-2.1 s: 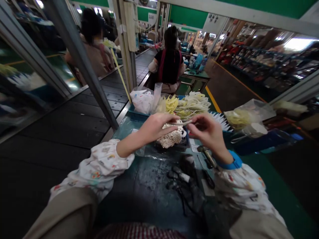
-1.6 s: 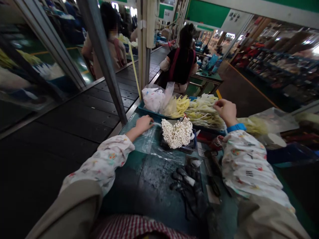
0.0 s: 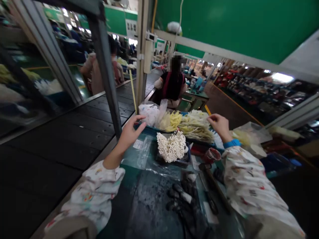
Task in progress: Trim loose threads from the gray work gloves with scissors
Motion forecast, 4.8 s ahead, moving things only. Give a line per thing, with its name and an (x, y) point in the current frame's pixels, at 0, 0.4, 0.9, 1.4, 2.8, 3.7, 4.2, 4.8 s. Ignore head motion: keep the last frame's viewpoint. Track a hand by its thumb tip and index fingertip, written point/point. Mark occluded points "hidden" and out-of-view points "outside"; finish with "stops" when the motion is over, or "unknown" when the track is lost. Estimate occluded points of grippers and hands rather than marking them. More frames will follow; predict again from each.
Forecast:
strip of translucent tape: (145, 119) (142, 88) (139, 57) hidden hidden hidden hidden hidden
left hand: (145, 123)/(145, 119) (132, 107)/(133, 104) (137, 60)/(135, 56) unknown
right hand: (208, 119)/(208, 120) (207, 122)/(209, 121) (177, 134)/(176, 133) (196, 161)/(192, 160) (200, 170)/(188, 173) (191, 175)/(185, 176) (186, 173)/(180, 175) (146, 139)/(145, 139)

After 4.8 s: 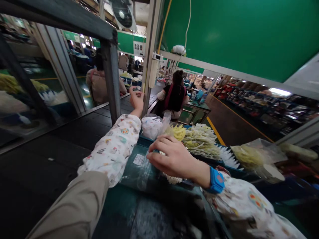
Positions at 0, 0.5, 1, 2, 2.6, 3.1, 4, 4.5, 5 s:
left hand: (142, 95)/(137, 88) (142, 94)/(139, 88) (144, 94)/(142, 92) (146, 93)/(138, 90) (143, 90)/(141, 92) stops
right hand: (149, 160)/(148, 159) (151, 162)/(150, 160) (154, 166)/(152, 163) (154, 173)/(151, 172) (156, 176)/(154, 176) (160, 179)/(157, 178) (160, 183)/(157, 182) (161, 187)/(159, 186) (164, 193)/(160, 191)

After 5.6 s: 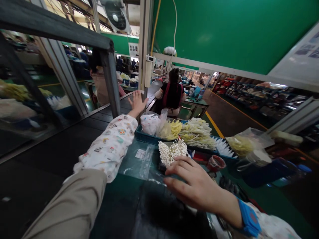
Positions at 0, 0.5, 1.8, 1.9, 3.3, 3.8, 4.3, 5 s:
gray work glove: hidden hidden (186, 219) (186, 219) (186, 219) (186, 219) (186, 219) (189, 230)
left hand: (145, 99)/(140, 91) (148, 98)/(140, 91) (151, 129)/(145, 130) (136, 177)/(127, 188) outside unknown
right hand: (170, 184)/(165, 184) (174, 194)/(169, 193) outside outside unknown

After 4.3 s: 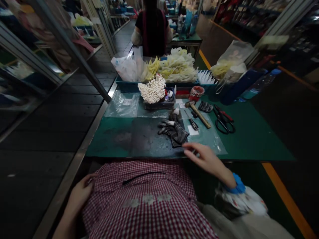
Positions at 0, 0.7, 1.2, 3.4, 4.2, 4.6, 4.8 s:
gray work glove: (173, 131) (166, 130) (158, 120) hidden hidden hidden (139, 117)
left hand: (99, 180)/(101, 175) (152, 128)/(154, 122) (159, 119)/(160, 115) unknown
right hand: (184, 153)/(181, 150) (170, 118)/(169, 123) (160, 117)/(159, 119) (281, 50)/(286, 50) (277, 50)/(286, 43) (259, 91)/(260, 92) (224, 126)/(227, 125)

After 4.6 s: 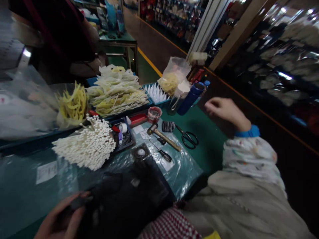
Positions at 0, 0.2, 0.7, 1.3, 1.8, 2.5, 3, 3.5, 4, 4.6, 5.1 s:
gray work glove: hidden (80, 206) (84, 204) (71, 222) (73, 223) (65, 230) (66, 232) (70, 229) (70, 227) outside outside
black scissors: (186, 136) (185, 136) (187, 142) (116, 212) (111, 211) (109, 210) (113, 205) (117, 204) (119, 199) (114, 216) (110, 215)
right hand: (204, 106)/(204, 105) (189, 141)/(190, 137) (186, 146)/(189, 141) (114, 224)/(126, 203) (106, 230)/(122, 203) (102, 233)/(119, 199) (105, 229)/(122, 196) (109, 229)/(127, 198) (115, 211)/(130, 199) (107, 237)/(128, 208) outside/(125, 200)

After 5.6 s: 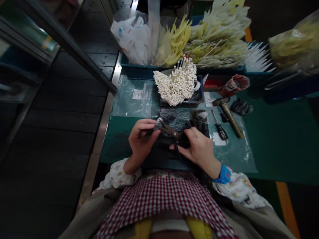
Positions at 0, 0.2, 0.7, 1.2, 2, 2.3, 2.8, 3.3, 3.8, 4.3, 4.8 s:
right hand: (173, 142)/(182, 137) (172, 143)/(181, 137) (169, 141)/(178, 135) (171, 142)/(180, 135) (170, 143)/(180, 137) (170, 148)/(181, 137) (174, 148)/(183, 140) (169, 149)/(181, 139) (169, 147)/(181, 137) stops

